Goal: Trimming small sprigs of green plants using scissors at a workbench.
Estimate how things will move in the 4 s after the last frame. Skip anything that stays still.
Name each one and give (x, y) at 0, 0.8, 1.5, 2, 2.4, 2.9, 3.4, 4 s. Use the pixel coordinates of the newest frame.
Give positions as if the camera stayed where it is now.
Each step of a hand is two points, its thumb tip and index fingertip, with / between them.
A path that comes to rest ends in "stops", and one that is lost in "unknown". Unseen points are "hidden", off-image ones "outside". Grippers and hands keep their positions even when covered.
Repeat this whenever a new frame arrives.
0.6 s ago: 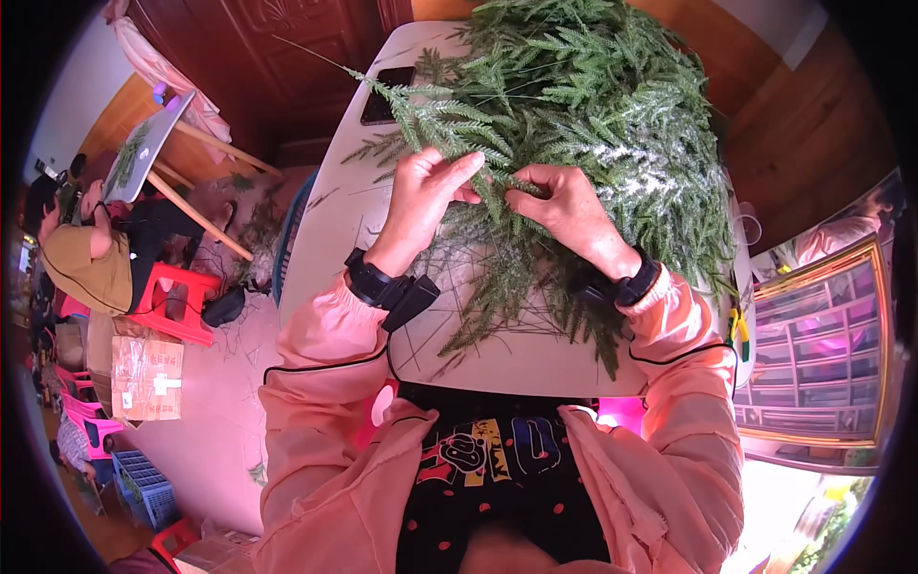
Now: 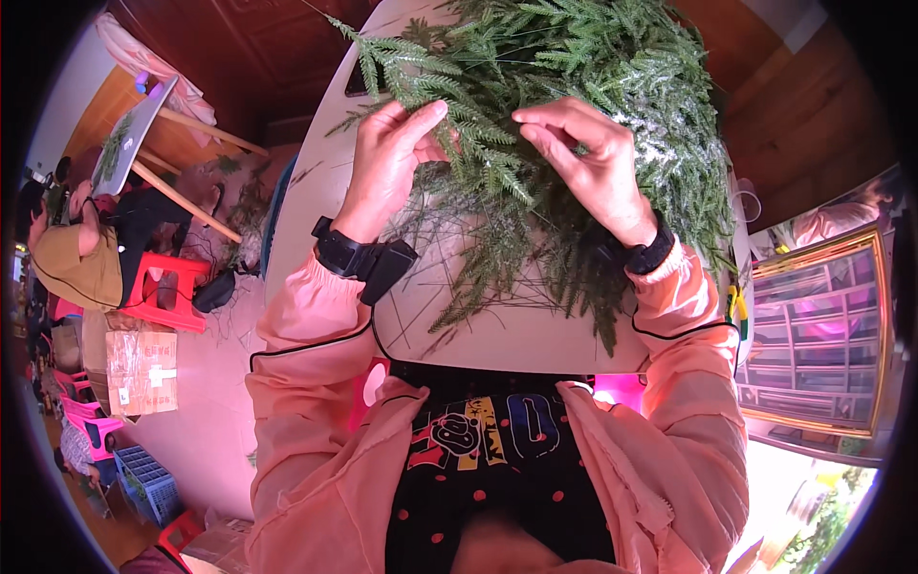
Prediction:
long green fir branch with wire stem: (438, 95) (442, 95) (446, 80) (451, 73) (438, 54) hidden hidden hidden
small green fir sprig: hidden hidden (528, 207) (528, 181) (502, 208) (526, 141) (507, 132) hidden
bushy green fir branch: hidden hidden hidden hidden hidden (474, 169) (499, 187) (501, 192)
left hand: (440, 104)/(436, 116) (459, 115)/(455, 128) (477, 136)/(474, 126) (449, 114)/(455, 112) (423, 97)/(431, 73) (461, 143)/(471, 118) (480, 179)/(485, 167) (492, 179)/(496, 173)
right hand: (525, 136)/(519, 120) (525, 185)/(498, 175) (518, 182)/(505, 174) (506, 181)/(504, 169) (492, 227)/(485, 211) (516, 166)/(518, 155) (510, 163)/(511, 153) (508, 147)/(517, 133)

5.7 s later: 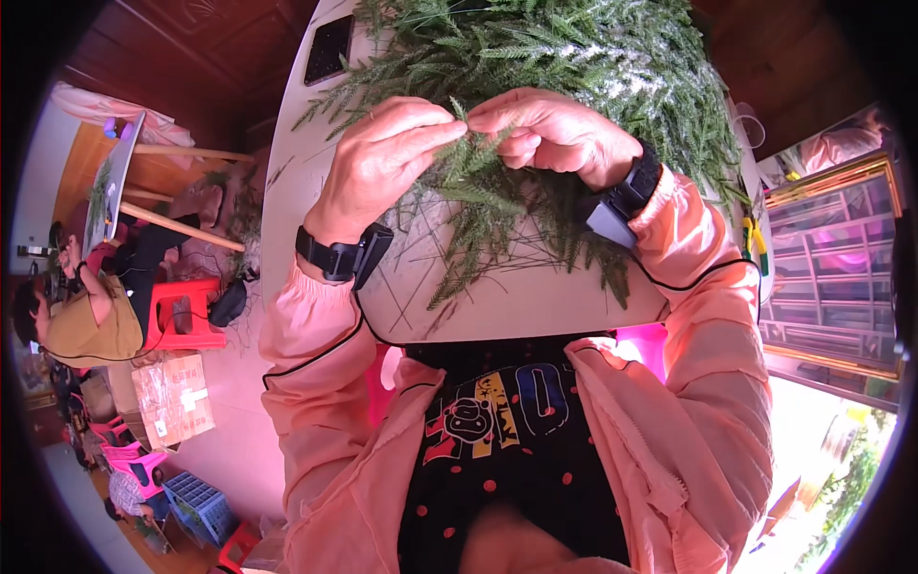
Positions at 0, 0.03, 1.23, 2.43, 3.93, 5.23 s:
bushy green fir branch: (465, 166) (464, 165) (441, 164) (455, 158) (439, 165) (437, 142)
left hand: (438, 145)/(464, 124) (435, 146)/(463, 125) (434, 114)/(448, 121) (436, 122)/(436, 115) (428, 117)/(435, 130) (410, 123)/(422, 99)
right hand: (482, 123)/(463, 125) (481, 124)/(463, 126) (473, 137)/(466, 118) (471, 124)/(448, 115) (461, 148)/(451, 124) (542, 187)/(525, 154)

